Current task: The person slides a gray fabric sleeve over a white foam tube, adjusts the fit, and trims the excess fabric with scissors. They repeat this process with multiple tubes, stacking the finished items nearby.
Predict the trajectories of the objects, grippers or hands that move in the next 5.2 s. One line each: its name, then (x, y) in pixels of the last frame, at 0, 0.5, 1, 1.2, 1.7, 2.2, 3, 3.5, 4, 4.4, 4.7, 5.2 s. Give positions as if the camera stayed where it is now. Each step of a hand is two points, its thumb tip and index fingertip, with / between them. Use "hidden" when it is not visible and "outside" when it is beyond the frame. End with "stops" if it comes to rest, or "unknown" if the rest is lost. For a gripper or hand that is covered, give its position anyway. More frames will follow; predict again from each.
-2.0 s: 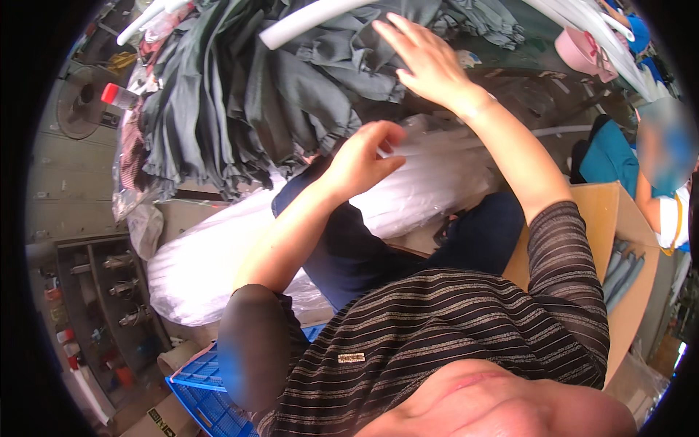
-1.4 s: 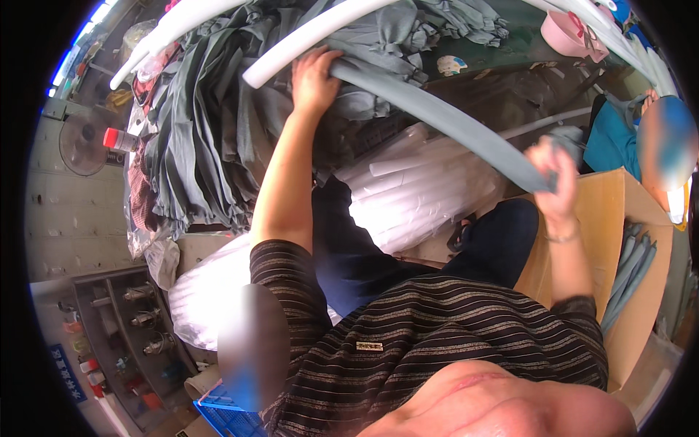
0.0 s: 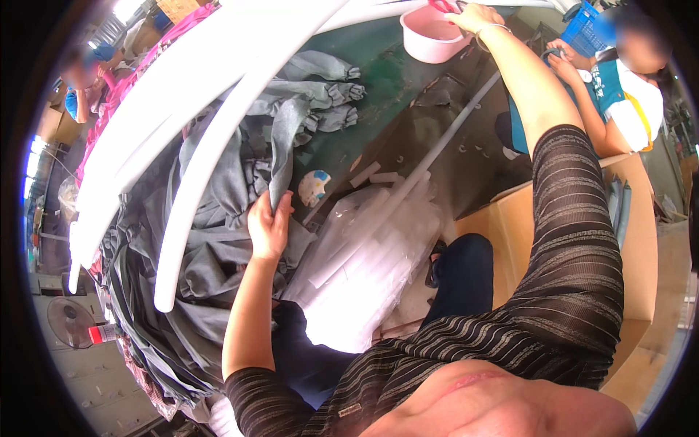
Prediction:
gray fabric sleeve: (282, 169) (284, 179) (289, 174) (289, 181) (403, 103) (427, 84) (422, 90) (426, 95) (413, 95) (424, 94) (399, 114) (316, 274)
red-handled scissors: (448, 7) (459, 14) (371, 68) (372, 71) (372, 71) (372, 71) (372, 71) (372, 71) (372, 71) (372, 71) (372, 71) hidden
left hand: (286, 196)/(284, 196) (288, 202)/(284, 206) (293, 197)/(283, 206) (296, 204)/(288, 209) (311, 201)/(305, 191) (311, 203)/(306, 197) (312, 199)/(305, 197) (313, 199)/(308, 197) (318, 194)/(312, 192) (313, 199)/(309, 199) (313, 191)/(307, 188) (318, 282)/(305, 264)
right hand: (442, 16)/(460, 5) (445, 14)/(436, 1) (373, 82)/(363, 55) (317, 141)/(295, 132) outside (417, 12)/(423, 14) (425, 14)/(431, 16) (422, 5)/(428, 11) (428, 2)/(433, 8) (425, 2)/(432, 11) (364, 34)/(379, 31) (324, 276)/(323, 257)

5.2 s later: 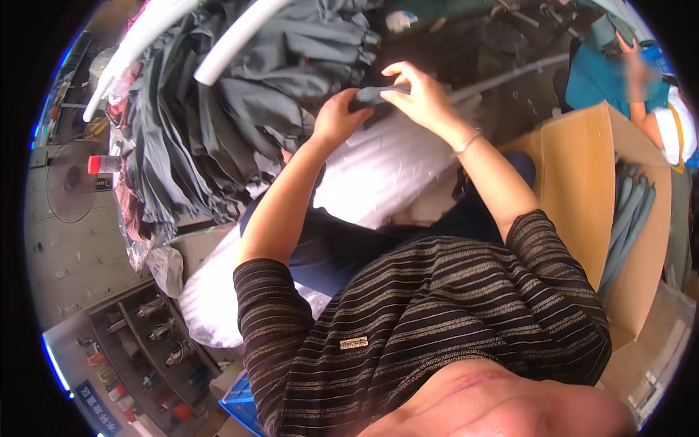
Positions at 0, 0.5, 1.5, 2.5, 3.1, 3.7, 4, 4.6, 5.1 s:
gray fabric sleeve: (371, 97) (358, 149) (363, 142) (366, 143) (366, 144) (364, 142) (373, 140) (371, 141) (366, 143)
left hand: (367, 110)/(361, 92) (372, 155)/(369, 152) (362, 148)/(377, 146) (388, 155)/(383, 149) (378, 154)/(373, 154) (378, 154)/(371, 153) (382, 154)/(375, 152) (382, 154)/(373, 161) (371, 154)/(366, 153)
right hand: (383, 94)/(387, 78) (381, 140)/(369, 147) (389, 145)/(387, 148) (397, 146)/(393, 145) (400, 143)/(399, 139) (389, 152)/(392, 150) (389, 145)/(397, 139) (391, 145)/(394, 140) (386, 146)/(384, 141)

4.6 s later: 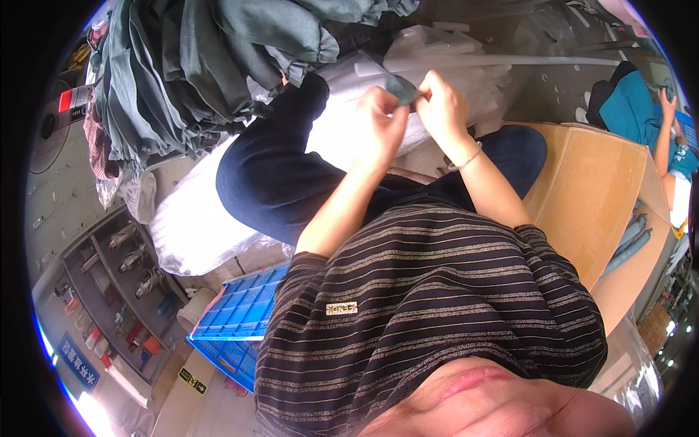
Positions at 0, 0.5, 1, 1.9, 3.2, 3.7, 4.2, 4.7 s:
gray fabric sleeve: (395, 83) (389, 85) (390, 69) (394, 73) (330, 89) (344, 88) (340, 84) (337, 81)
left hand: (404, 102)/(392, 107) (392, 98)/(386, 96) (389, 95)/(382, 84) (391, 90)/(382, 91) (379, 85)/(349, 62) (375, 80)/(328, 41) (349, 78)/(341, 71) (313, 95)/(307, 101)
right hand: (417, 93)/(423, 89) (414, 95)/(414, 89) (407, 94)/(411, 87) (410, 88)/(421, 88) (380, 81)/(347, 41) (370, 84)/(365, 58) (371, 78)/(353, 51) outside

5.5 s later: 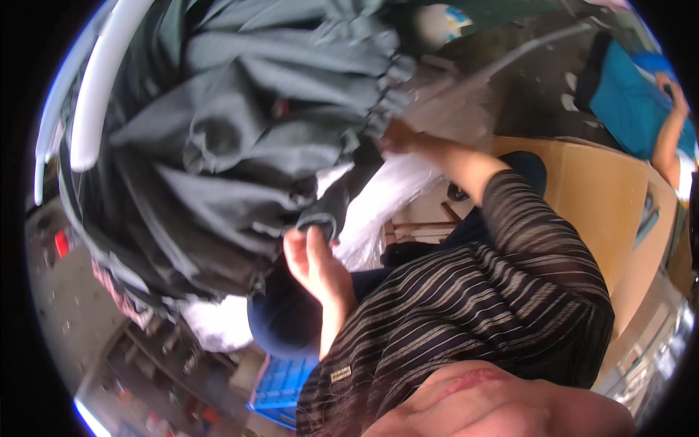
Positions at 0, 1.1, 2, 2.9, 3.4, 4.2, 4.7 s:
gray fabric sleeve: (333, 202) (359, 183) (342, 200) (324, 211) (316, 218) (328, 248) (294, 235)
translucent white tube: hidden (462, 206) (489, 194) (476, 210) (491, 216) (437, 227) (433, 204)
left hand: (311, 230)/(308, 230) (358, 197)/(353, 196) (372, 213)/(371, 216) (360, 197)/(363, 179) (377, 209)/(370, 189) (341, 256)/(332, 192) (324, 231)/(304, 188)
right hand: (380, 142)/(371, 126) (409, 234)/(395, 203) (390, 196)/(389, 173) (379, 217)/(378, 179) (399, 229)/(407, 203) (414, 262)/(410, 221) (421, 244)/(426, 200)

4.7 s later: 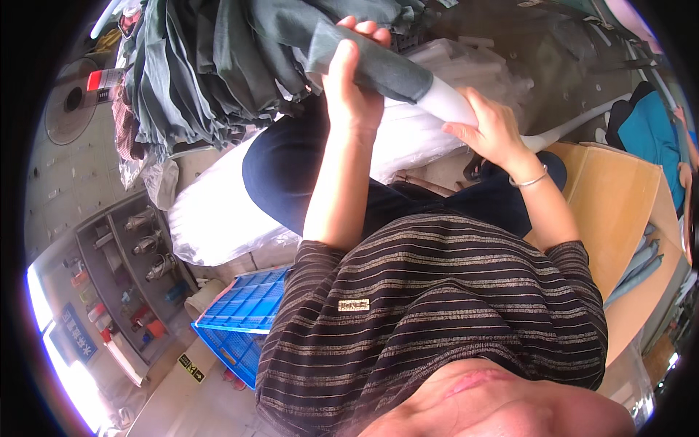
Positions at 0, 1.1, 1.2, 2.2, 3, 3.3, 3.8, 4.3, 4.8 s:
gray fabric sleeve: (339, 49) (325, 36) (262, 28) (335, 25) (371, 19) (347, 7) (305, 38) (352, 37) (332, 36)
translucent white tube: (457, 109) (441, 94) (436, 94) (430, 97) (442, 84) (431, 75) (436, 96) (472, 65) (414, 81)
left hand: (366, 43)/(361, 23) (413, 49)/(401, 31) (330, 18)/(325, 5) (335, 4)/outside outside (396, 6)/outside (272, 0)/(290, 1) (290, 4)/(311, 0) outside
right hand: (439, 128)/(451, 94) (414, 106)/(431, 68) (425, 117)/(439, 81) (404, 111)/(423, 83) (407, 93)/(429, 60) (392, 87)/(408, 26) (426, 114)/(427, 92) (440, 83)/(441, 48) (395, 92)/(398, 51)

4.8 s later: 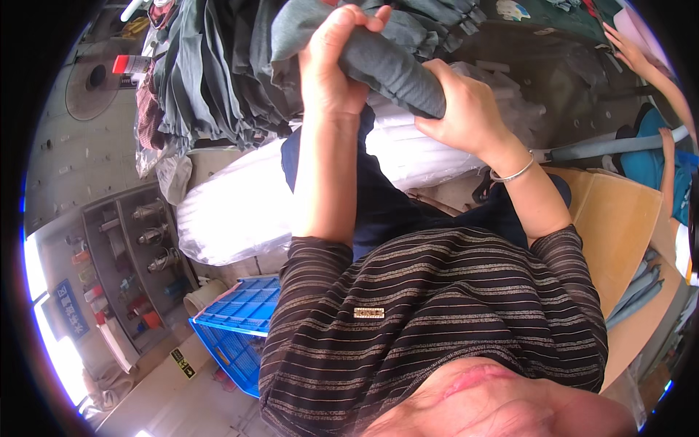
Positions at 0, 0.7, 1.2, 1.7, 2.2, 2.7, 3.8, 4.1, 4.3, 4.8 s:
gray fabric sleeve: (366, 55) (380, 47) (369, 49) (370, 35) (345, 65) (371, 57) (376, 56) (392, 81) (416, 68) (426, 68)
translucent white tube: (437, 104) (443, 98) (441, 96) (429, 87) (468, 117) (477, 103) (421, 97) (466, 113) (475, 106) (490, 101)
left hand: (335, 15)/outside (377, 16)/outside (351, 13)/outside (394, 25)/(393, 15) (297, 30)/(309, 24) (362, 26)/(360, 20) (397, 47)/(404, 37) (352, 47)/(355, 46) (390, 39)/(364, 8) (364, 52)/(341, 40)
right hand: (417, 112)/(423, 74) (423, 104)/(429, 65) (422, 104)/(426, 65) (408, 95)/(412, 48) (459, 125)/(459, 96) (459, 108)/(466, 82) (401, 102)/(412, 62) (455, 121)/(456, 89) (467, 113)/(472, 84) (484, 101)/(491, 76)

